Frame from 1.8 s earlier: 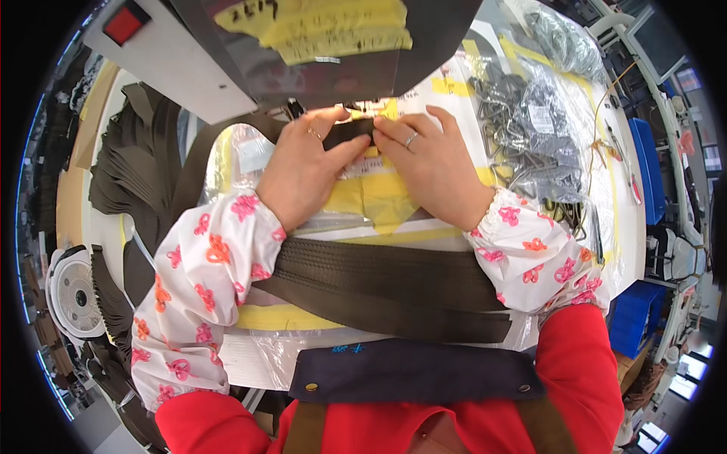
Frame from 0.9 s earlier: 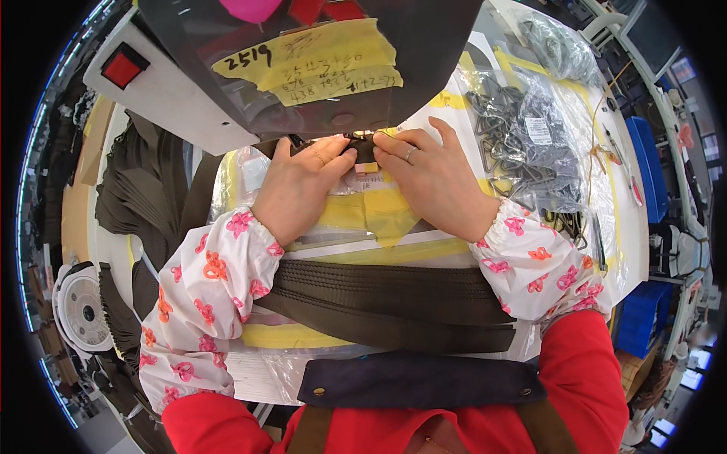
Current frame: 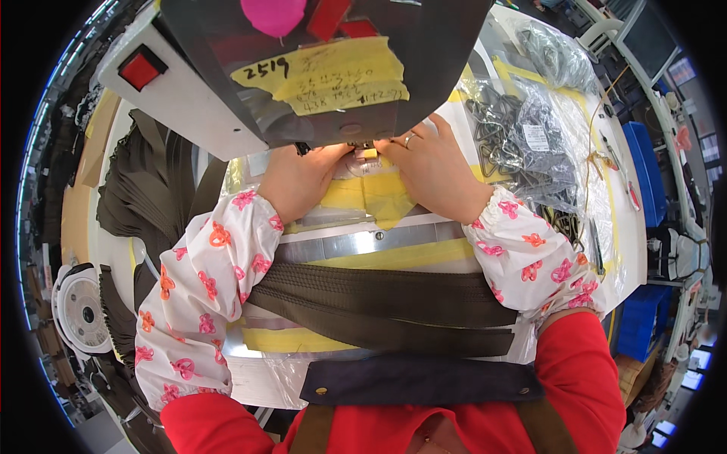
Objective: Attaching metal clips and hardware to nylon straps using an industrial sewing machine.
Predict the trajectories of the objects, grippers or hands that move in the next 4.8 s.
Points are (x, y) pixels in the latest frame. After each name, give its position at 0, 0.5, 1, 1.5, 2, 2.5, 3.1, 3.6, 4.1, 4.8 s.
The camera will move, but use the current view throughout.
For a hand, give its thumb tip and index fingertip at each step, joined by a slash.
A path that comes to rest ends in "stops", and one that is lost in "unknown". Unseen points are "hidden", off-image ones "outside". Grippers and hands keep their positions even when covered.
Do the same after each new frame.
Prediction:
olive nylon strap with metal clip: (215, 173) (209, 175) (210, 172) (212, 169) (287, 144) (244, 158) (193, 102) hidden hidden hidden
olive nylon strap: hidden hidden hidden hidden hidden hidden hidden (327, 264) (374, 288) (410, 295)
left hand: (330, 161)/(344, 145) (336, 188)/(355, 175) (336, 186)/(348, 176) (332, 158)/(348, 151) (249, 131)/(252, 114) (241, 156)/(242, 144) (215, 127)/(221, 111) (363, 265)/(355, 261) (426, 286)/(406, 280) (445, 297)/(432, 290)
right hand: (405, 160)/(383, 142) (395, 185)/(387, 174) (396, 180)/(385, 168) (400, 159)/(387, 149) (394, 156)/(381, 146) (385, 179)/(385, 165) (305, 216)/(308, 202) (412, 270)/(428, 254) (545, 224)/(553, 221) (554, 232)/(554, 225)

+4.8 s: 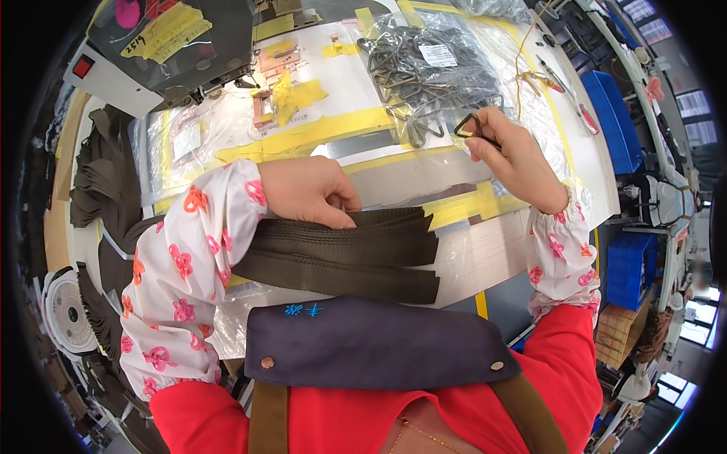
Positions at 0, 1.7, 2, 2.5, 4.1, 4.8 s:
olive nylon strap: (318, 222) (191, 189) (193, 172) (159, 178) (168, 182) (177, 145)
metal snap hook: (470, 128) (376, 110) (360, 126) (312, 140) (330, 160) (303, 116)
left hand: (354, 220)/(345, 217) (353, 114)/(338, 123) (342, 113)/(332, 101) (268, 101)/(269, 114) (271, 127)/(272, 118) (261, 123)/(267, 105)
right hand: (473, 140)/(473, 133) (378, 123)/(380, 95) (352, 90)/(349, 112) (285, 113)/(284, 138) (297, 99)/(296, 120) (285, 79)/(280, 100)

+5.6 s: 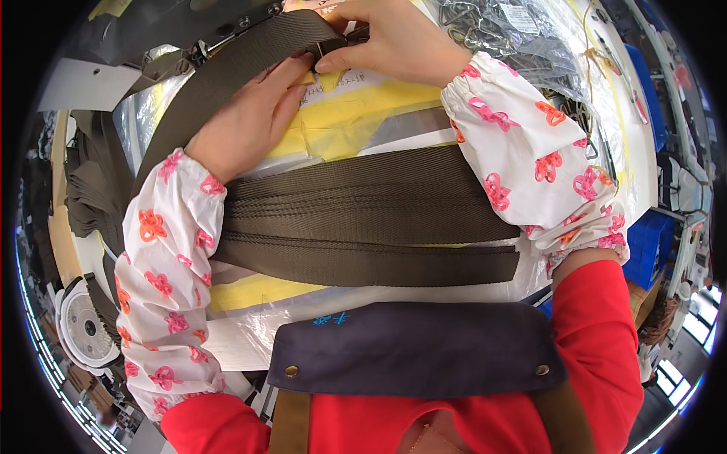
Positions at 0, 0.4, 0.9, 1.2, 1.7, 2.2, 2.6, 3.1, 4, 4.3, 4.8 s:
olive nylon strap: (199, 93) (193, 94) (180, 104) (169, 106) (138, 112) (139, 116) (133, 125) (140, 137) stops
metal snap hook: (343, 42) (336, 48) (320, 65) hidden hidden hidden hidden hidden hidden hidden hidden
left hand: (302, 90)/(307, 60) (295, 93)/(305, 60) (294, 92)/(307, 63) (297, 122)/(312, 84) (259, 105)/(283, 70) (267, 89)/(293, 70) (272, 91)/(296, 69) (284, 102)/(291, 76) (268, 82)/(286, 61) (267, 74)/(286, 55) (271, 85)/(284, 63)
right hand: (330, 61)/(332, 32) (342, 67)/(332, 40) (329, 78)/(328, 62) (330, 81)/(321, 70) (341, 79)/(321, 62) (345, 76)/(322, 64) (340, 70)/(324, 62) (345, 81)/(329, 72) (347, 57)/(327, 45) (350, 54)/(324, 41) (352, 64)/(326, 51)

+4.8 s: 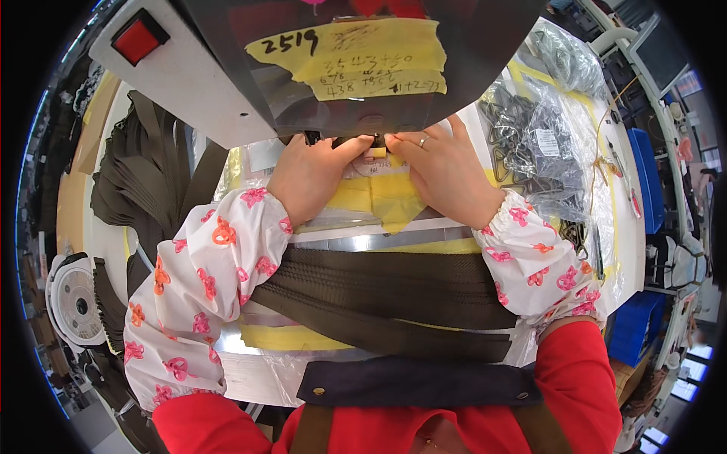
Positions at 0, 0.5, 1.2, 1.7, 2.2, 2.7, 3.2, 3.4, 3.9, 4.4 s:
olive nylon strap: (212, 161) (211, 161) (211, 155) (293, 127) (251, 133) (193, 118) hidden hidden hidden hidden
metal snap hook: hidden hidden hidden hidden (379, 152) (247, 138) (277, 131) (289, 128) stops
olive nylon strap: hidden hidden hidden hidden hidden hidden (326, 253) (337, 210) (332, 220) (280, 204)
left hand: (341, 159)/(356, 143) (352, 182)/(358, 171) (339, 150)/(360, 141) (233, 117)/(240, 100) (244, 123)/(235, 116) (168, 125)/(170, 114) (318, 255)/(312, 251) (295, 211)/(291, 209) (464, 241)/(437, 233) (431, 228)/(407, 226)
right hand: (413, 163)/(395, 145) (413, 175)/(392, 161) (408, 152)/(394, 141) (404, 146)/(394, 137) (391, 166)/(387, 150) (265, 180)/(261, 173) (423, 262)/(436, 248) (440, 239)/(452, 229) (545, 232)/(550, 230) (529, 211)/(533, 202)

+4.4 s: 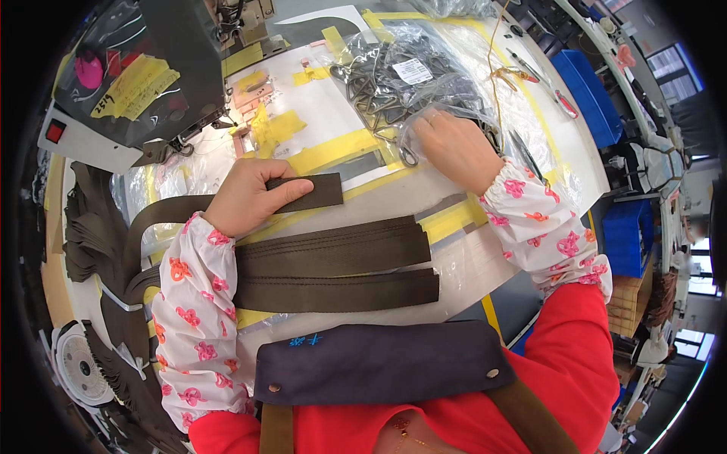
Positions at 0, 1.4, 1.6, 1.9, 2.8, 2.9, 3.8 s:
olive nylon strap: (176, 207) (158, 200) (157, 199) (155, 198) (143, 194) (145, 192) (159, 225)
metal snap hook: hidden (455, 139) (456, 139) (458, 152) (262, 162) (277, 155) hidden
left hand: (308, 186)/(292, 193) (287, 186)/(282, 184) (288, 186)/(282, 184) (282, 176)/(280, 179) (268, 169)/(257, 162) (267, 166)/(254, 162) (268, 175)/(266, 152)
right hand: (425, 142)/(423, 131) (462, 139)/(452, 132) (467, 141)/(461, 133) (458, 155)/(456, 148) (266, 155)/(275, 143) (262, 156)/(270, 156) (274, 143)/(278, 173)

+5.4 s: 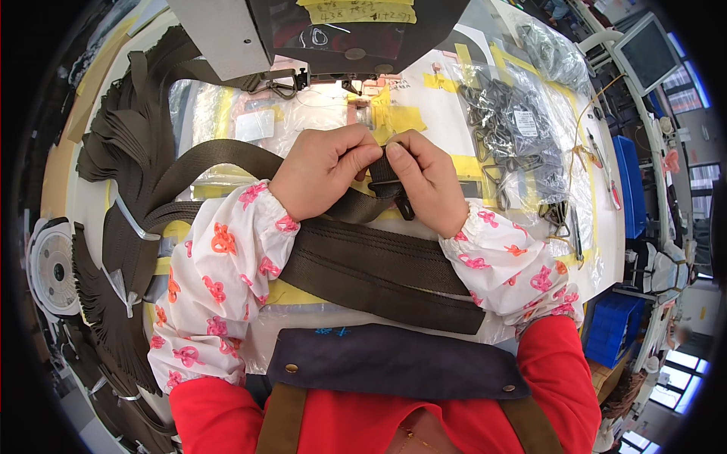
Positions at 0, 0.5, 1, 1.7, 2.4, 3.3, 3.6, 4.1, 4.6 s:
olive nylon strap: (225, 151) (240, 129) (256, 113) (266, 114) (227, 114) (202, 102) (193, 114) stops
metal snap hook: (402, 202) (429, 168) (412, 130) (407, 113) hidden hidden hidden hidden hidden
left hand: (376, 154)/(367, 158) (354, 160)/(359, 141) (342, 130)/(354, 112) (349, 144)/(359, 119) (342, 162)/(354, 143) (330, 143)/(357, 125) (331, 141)/(351, 124) (327, 133)/(345, 114) (324, 120)/(346, 106)
right hand: (389, 148)/(386, 155) (401, 105)/(383, 119) (387, 119)/(399, 104) (390, 127)/(389, 101) (377, 139)/(367, 121) (390, 140)/(380, 123) (389, 142)/(379, 126) unknown

